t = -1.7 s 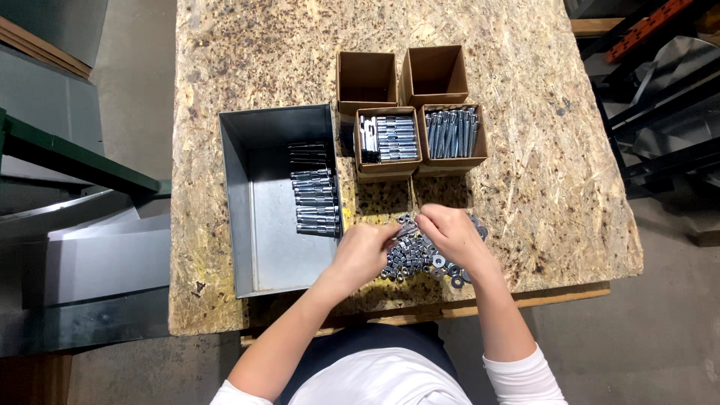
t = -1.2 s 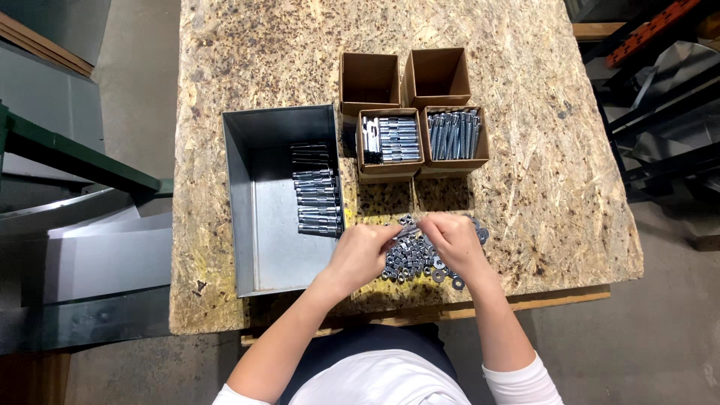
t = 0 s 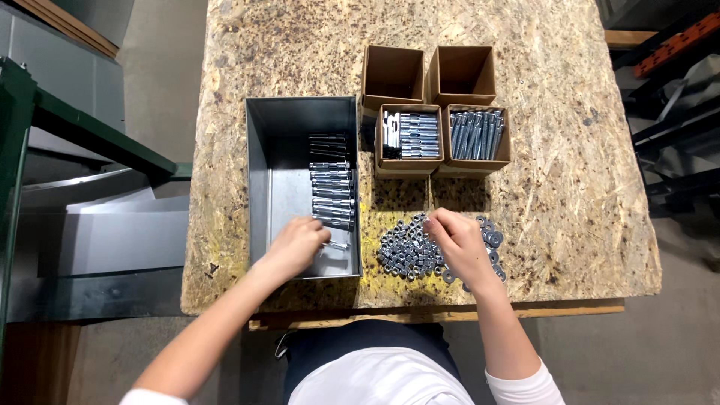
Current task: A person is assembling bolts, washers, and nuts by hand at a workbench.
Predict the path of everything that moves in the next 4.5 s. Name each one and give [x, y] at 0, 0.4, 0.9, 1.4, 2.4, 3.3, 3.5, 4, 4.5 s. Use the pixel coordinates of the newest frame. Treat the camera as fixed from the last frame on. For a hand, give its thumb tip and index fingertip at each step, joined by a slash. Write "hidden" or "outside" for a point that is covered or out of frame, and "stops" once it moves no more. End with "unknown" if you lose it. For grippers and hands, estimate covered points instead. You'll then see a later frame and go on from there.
assembled sleeve bolt with washer and nut: [333, 244] [341, 243] [344, 234] [341, 236] [335, 241] [349, 225] [366, 225] stops
long steel bolt: hidden hidden hidden hidden hidden [524, 201] [521, 221] [494, 224] [487, 226]
left hand: [319, 243]/[323, 244] [331, 238]/[333, 238] [330, 231]/[333, 232] [322, 230]/[324, 227] [334, 213]/[335, 214] [325, 231]/[330, 229] [331, 201]/[328, 203] [391, 140]/[400, 129] [400, 125]/[399, 121]
right hand: [427, 216]/[429, 237] [428, 221]/[431, 241] [429, 222]/[431, 241] [437, 223]/[438, 238] [458, 128]/[465, 119] [555, 204]/[553, 203] [552, 227]/[553, 227] [521, 240]/[522, 236] [512, 242]/[511, 236]

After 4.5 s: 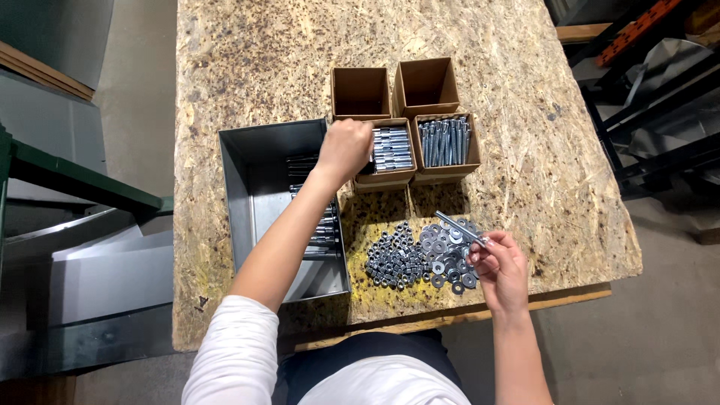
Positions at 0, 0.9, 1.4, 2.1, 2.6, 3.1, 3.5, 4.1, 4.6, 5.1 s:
long steel bolt: [462, 230] [404, 238] [398, 242] [399, 231] [399, 233] [395, 231] [394, 226] [368, 232] [383, 237] [375, 236]
slotted metal sleeve: hidden [362, 221] [383, 227] [351, 196] [358, 204] [360, 203] [388, 213] [367, 228] [385, 235] [377, 235]
left hand: [370, 142]/[368, 138] [342, 212]/[355, 207] [394, 241]/[397, 228] [351, 205]/[348, 193] [360, 200]/[352, 190] [365, 201]/[360, 188] [403, 230]/[405, 220] [378, 248]/[383, 231] [378, 257]/[385, 235] [368, 254]/[375, 236]
right hand: [487, 243]/[486, 237] [431, 252]/[424, 239] [409, 256]/[407, 238] [419, 250]/[414, 237] [418, 251]/[414, 239] [417, 251]/[413, 238] [398, 254]/[416, 234] [431, 232]/[434, 225] [400, 236]/[400, 221] [425, 230]/[427, 220]

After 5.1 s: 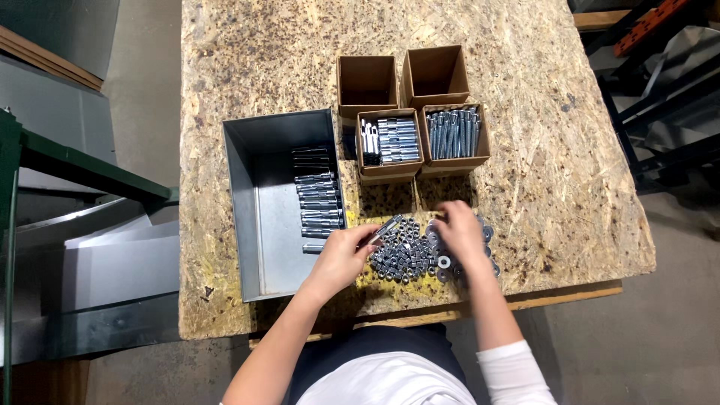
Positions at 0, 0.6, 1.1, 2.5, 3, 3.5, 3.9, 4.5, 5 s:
long steel bolt: [381, 231] [386, 232] [398, 237] [383, 223] [385, 223] [395, 227] [396, 227] [403, 241] [404, 243]
slotted metal sleeve: [384, 230] [388, 231] [398, 237] [381, 225] [383, 225] [392, 228] [394, 229] [400, 243] [402, 245]
flat steel washer: hidden [450, 217] [440, 220] [395, 211] [397, 211] [409, 217] [411, 216] [417, 229] [417, 229]
steel hex nut: hidden hidden hidden hidden hidden [419, 209] [415, 214] [421, 224] [421, 224]
left hand: [374, 249]/[382, 231] [374, 246]/[384, 231] [388, 252]/[400, 233] [378, 243]/[384, 217] [378, 243]/[384, 218] [385, 244]/[394, 218] [386, 245]/[398, 220] [392, 261]/[404, 238] [393, 265]/[407, 242]
right hand: [432, 225]/[435, 214] [452, 225]/[456, 225] [448, 219]/[445, 209] [403, 229]/[407, 219] [404, 225]/[407, 219] [421, 210]/[420, 199] [420, 213]/[417, 205] [424, 228]/[420, 220] [425, 231]/[423, 226]

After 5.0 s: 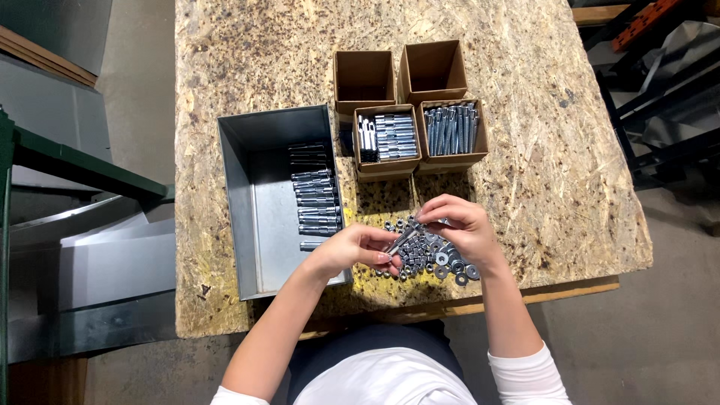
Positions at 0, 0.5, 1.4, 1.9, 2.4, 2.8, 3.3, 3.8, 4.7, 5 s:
long steel bolt: [401, 240] [400, 233] [400, 232] [402, 232] [403, 232] [403, 231] [400, 230] [395, 230] [404, 214] [399, 217]
slotted metal sleeve: [398, 242] [396, 235] [397, 234] [398, 234] [399, 234] [400, 233] [397, 233] [392, 232] [398, 215] [394, 217]
flat steel washer: [414, 225] [415, 224] [414, 223] [414, 221] [414, 220] [415, 220] [412, 218] [410, 218] [430, 210] [425, 214]
steel hex nut: [417, 220] [419, 221] [418, 219] [418, 217] [418, 217] [420, 217] [416, 215] [414, 215] [435, 209] [429, 213]
left hand: [389, 262]/[404, 239] [389, 253]/[399, 229] [386, 251]/[399, 229] [391, 253]/[401, 229] [389, 254]/[401, 231] [392, 252]/[403, 228] [390, 252]/[400, 227] [390, 244]/[399, 219] [372, 211]/[394, 207] [368, 209]/[391, 208]
right hand: [422, 228]/[420, 223] [418, 224]/[417, 217] [423, 213]/[416, 216] [419, 215]/[415, 214] [421, 218]/[416, 213] [418, 217]/[418, 213] [417, 215]/[414, 211] [411, 210]/[416, 212] [432, 210]/[430, 209] [429, 208]/[438, 230]

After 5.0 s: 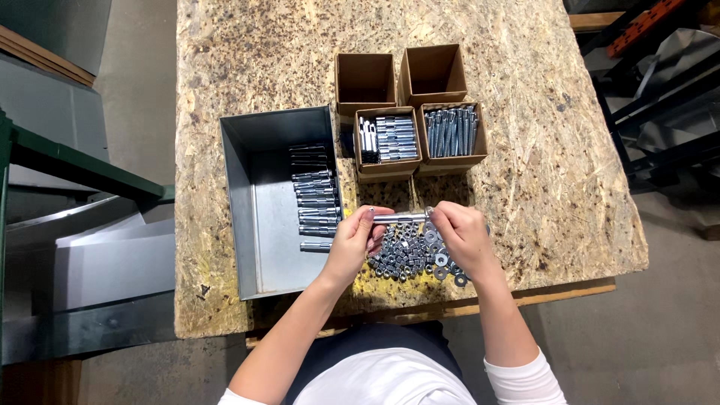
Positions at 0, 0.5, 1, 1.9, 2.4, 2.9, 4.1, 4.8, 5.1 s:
long steel bolt: [401, 218] [396, 216] [397, 219] [401, 219] [402, 219] [406, 224] [401, 223] [371, 238] [332, 239]
slotted metal sleeve: [396, 218] [390, 216] [392, 219] [395, 219] [396, 219] [401, 224] [396, 223] [370, 239] [330, 239]
flat steel washer: [426, 216] [419, 213] [421, 217] [426, 219] [428, 218] [432, 224] [426, 221] [387, 229] [343, 236]
steel hex nut: [431, 215] [426, 213] [427, 217] [432, 218] [433, 217] [438, 224] [430, 220] [391, 227] [347, 236]
left hand: [370, 211]/[393, 210] [364, 207]/[387, 210] [366, 208]/[387, 212] [369, 208]/[391, 210] [371, 210]/[393, 211] [374, 211]/[396, 211] [372, 213]/[394, 213] [354, 252]/[363, 243] [323, 248]/[326, 241]
right hand: [431, 210]/[439, 231] [427, 221]/[426, 208] [426, 220]/[425, 212] [428, 221]/[428, 215] [432, 222]/[431, 215] [440, 216]/[432, 234] [435, 218]/[428, 225] [390, 223]/[395, 242] [354, 231]/[358, 243]

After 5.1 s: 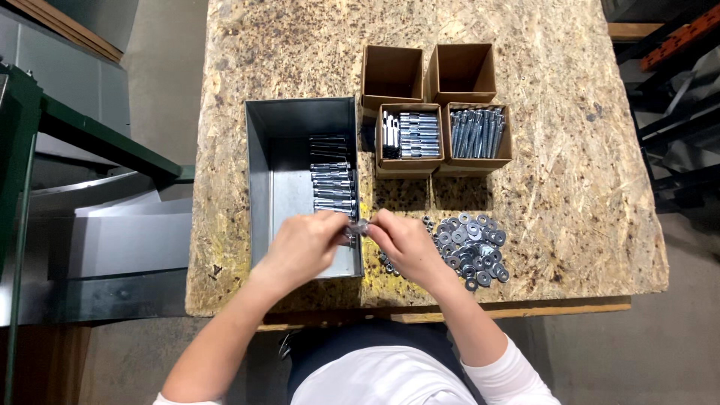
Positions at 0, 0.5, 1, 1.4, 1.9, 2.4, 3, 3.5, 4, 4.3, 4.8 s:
long steel bolt: [352, 228] [338, 251] [357, 243] [357, 240] [358, 232] stops
slotted metal sleeve: hidden hidden hidden hidden hidden hidden hidden [411, 140] [404, 168] [412, 187] [421, 195]
long steel bolt: hidden hidden hidden hidden hidden hidden hidden hidden [456, 187] [456, 199] [431, 217]
left hand: [341, 237]/[344, 230] [328, 252]/[331, 252] [334, 248]/[338, 247] [332, 247]/[334, 241] [337, 236]/[327, 230] [408, 152]/[405, 143] [416, 147]/[411, 139] [407, 140]/[406, 131] [393, 171]/[397, 163] [406, 187]/[408, 179] [427, 203]/[435, 203]
right hand: [373, 223]/[376, 235] [418, 226]/[419, 238] [433, 228]/[431, 241] [443, 229]/[439, 239] [455, 228]/[450, 238] [484, 183]/[482, 187] [472, 129]/[481, 119] [476, 132]/[486, 128] [484, 194]/[486, 190] [481, 205]/[482, 204] [435, 228]/[438, 220]

